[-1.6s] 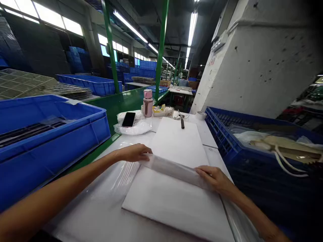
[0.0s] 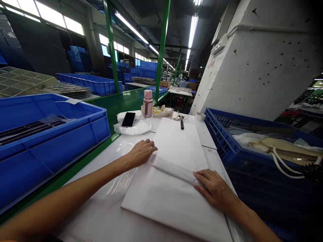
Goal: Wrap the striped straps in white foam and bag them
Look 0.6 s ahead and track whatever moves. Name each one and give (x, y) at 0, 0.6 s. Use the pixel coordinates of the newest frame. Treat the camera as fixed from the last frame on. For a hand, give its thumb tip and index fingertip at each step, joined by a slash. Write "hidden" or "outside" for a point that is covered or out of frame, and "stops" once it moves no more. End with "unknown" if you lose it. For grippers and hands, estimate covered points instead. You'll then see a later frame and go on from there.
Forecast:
white foam sheet wrap: (174, 169) (172, 160)
left hand: (152, 154)/(158, 153) (169, 153)/(172, 152)
right hand: (197, 187)/(192, 175) (183, 165)/(177, 157)

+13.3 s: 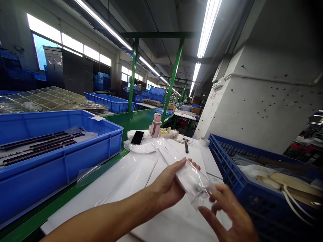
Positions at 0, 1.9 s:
white foam sheet wrap: (186, 175) (222, 219)
clear plastic bag: (186, 175) (227, 216)
left hand: (188, 160)/(192, 162) (239, 195)/(233, 192)
right hand: (200, 206)/(202, 192) (249, 199)/(244, 202)

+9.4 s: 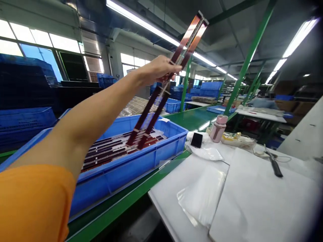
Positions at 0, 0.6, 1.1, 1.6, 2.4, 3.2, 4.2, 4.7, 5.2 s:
dark red striped straps: (166, 86) (225, 126) (305, 180) outside outside outside outside outside outside

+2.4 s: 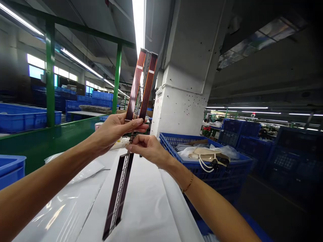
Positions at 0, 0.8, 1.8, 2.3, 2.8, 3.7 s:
dark red striped straps: (132, 138) (124, 144) (117, 150) (120, 156) (125, 161) (130, 165)
left hand: (145, 120)/(145, 121) (136, 128)/(139, 128) (128, 135)/(131, 134) (128, 139)/(135, 134) (134, 143)/(140, 138) (138, 146)/(143, 142)
right hand: (126, 147)/(134, 150) (114, 160)/(132, 159) (105, 168)/(124, 169) (110, 171)/(129, 172) (116, 175)/(127, 180) (123, 175)/(140, 178)

